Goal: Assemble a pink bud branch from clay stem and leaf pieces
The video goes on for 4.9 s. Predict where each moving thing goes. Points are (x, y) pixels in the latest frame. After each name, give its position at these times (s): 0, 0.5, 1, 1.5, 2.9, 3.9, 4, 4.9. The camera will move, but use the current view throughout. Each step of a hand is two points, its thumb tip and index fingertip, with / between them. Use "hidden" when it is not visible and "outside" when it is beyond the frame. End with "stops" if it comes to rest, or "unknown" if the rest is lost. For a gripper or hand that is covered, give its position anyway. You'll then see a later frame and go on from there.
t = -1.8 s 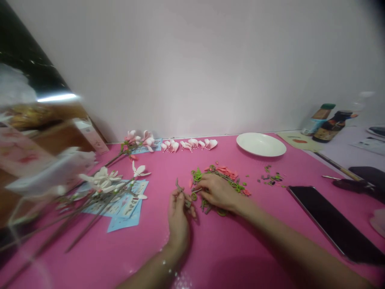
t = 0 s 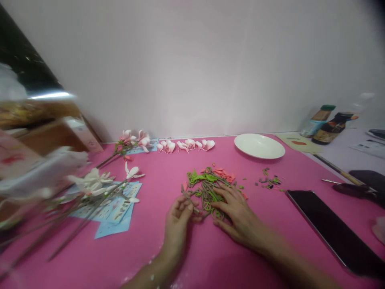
brown clay branch stem: (193, 206) (195, 208) (196, 211) (200, 214) (199, 217) (197, 219) stops
left hand: (192, 203)/(190, 197) (194, 205)/(192, 199) (196, 205)/(194, 200) (201, 209)/(198, 203) (200, 209)/(198, 206) stops
right hand: (218, 216)/(211, 207) (219, 211)/(211, 196) (217, 210)/(211, 199) (219, 210)/(211, 202) (224, 198)/(221, 201) (215, 211)/(207, 205) (214, 210)/(208, 207) (211, 213)/(206, 209)

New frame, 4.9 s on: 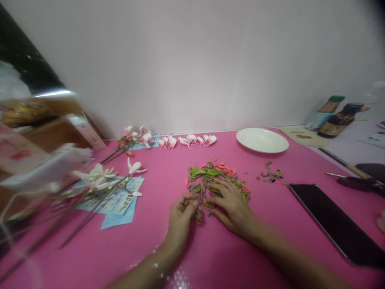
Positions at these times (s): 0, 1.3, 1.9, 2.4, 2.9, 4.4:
brown clay branch stem: (197, 212) (198, 211) (215, 226) (212, 226) (201, 218) (198, 219)
green ring-shaped leaf piece: hidden hidden (222, 201) (226, 198) hidden (231, 205)
left hand: (199, 200)/(196, 200) (200, 200)/(197, 201) (219, 223)/(215, 220) (217, 223)/(212, 222) (205, 207)/(201, 214) (205, 209)/(198, 216)
right hand: (212, 206)/(207, 202) (214, 202)/(209, 204) (225, 205)/(231, 210) (230, 196)/(234, 201) unknown

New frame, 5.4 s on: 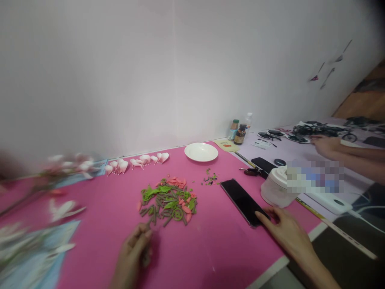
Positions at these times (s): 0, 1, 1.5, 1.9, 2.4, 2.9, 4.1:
right hand: (257, 211)/(263, 211) (221, 211)/(218, 205) (211, 194)/(207, 191) (210, 190)/(204, 184) (208, 204)/(200, 190) (206, 193)/(200, 185) (202, 175)/(205, 175)

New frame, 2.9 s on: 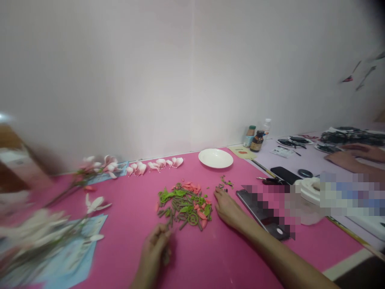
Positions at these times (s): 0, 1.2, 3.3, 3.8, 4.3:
left hand: (171, 228)/(167, 239) (171, 226)/(167, 238) (171, 226)/(167, 233) (171, 228)/(167, 237) (173, 227)/(172, 231)
right hand: (221, 201)/(215, 192) (217, 182)/(220, 182) unknown

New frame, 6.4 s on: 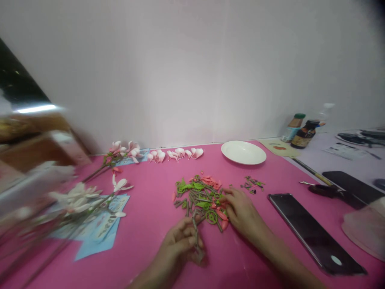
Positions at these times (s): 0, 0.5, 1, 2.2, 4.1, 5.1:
brown clay branch stem: (197, 238) (197, 236) (199, 241) (188, 234) (194, 230) (199, 237)
green ring-shaped leaf piece: (212, 216) (211, 211) (214, 199) hidden hidden hidden
small green calyx piece: hidden hidden hidden (206, 221) (209, 226) (209, 236)
left hand: (198, 237)/(200, 219) (199, 240)/(200, 221) (200, 244)/(200, 228) (190, 228)/(193, 219) (196, 231)/(200, 232) (201, 239)/(211, 235)
right hand: (228, 204)/(220, 205) (213, 215)/(212, 218) (219, 199)/(217, 203) (210, 219)/(213, 228) (210, 232)/(204, 223) (212, 237)/(208, 237)

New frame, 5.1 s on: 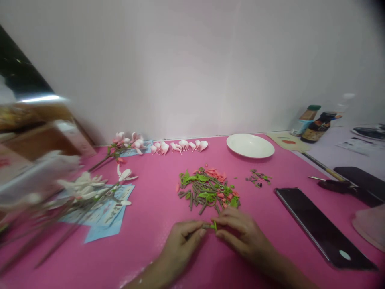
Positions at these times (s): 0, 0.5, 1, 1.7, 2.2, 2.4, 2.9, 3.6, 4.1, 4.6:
brown clay branch stem: (205, 227) (205, 228) (205, 230) (206, 233) (207, 236) (208, 238) (207, 238) (211, 240) (215, 245) (213, 249)
small green calyx piece: (214, 226) (214, 227) (215, 230) (214, 232) (215, 236) (215, 239) (213, 235) (224, 225) (224, 226) (216, 228)
left hand: (206, 229)/(216, 225) (206, 228)/(213, 230) (207, 229)/(218, 236) (207, 231)/(213, 246) (210, 236)/(214, 247) (210, 236)/(214, 247) (208, 237)/(211, 251) (207, 244)/(215, 237) (211, 255)/(217, 247) (215, 260)/(213, 254)
right hand: (217, 228)/(213, 228) (218, 230)/(212, 220) (217, 236)/(215, 229) (217, 238)/(213, 228) (216, 242)/(213, 233) (216, 246)/(215, 237) (216, 244)/(214, 230) (226, 231)/(224, 221) (227, 233)/(223, 222) (220, 243)/(215, 225)

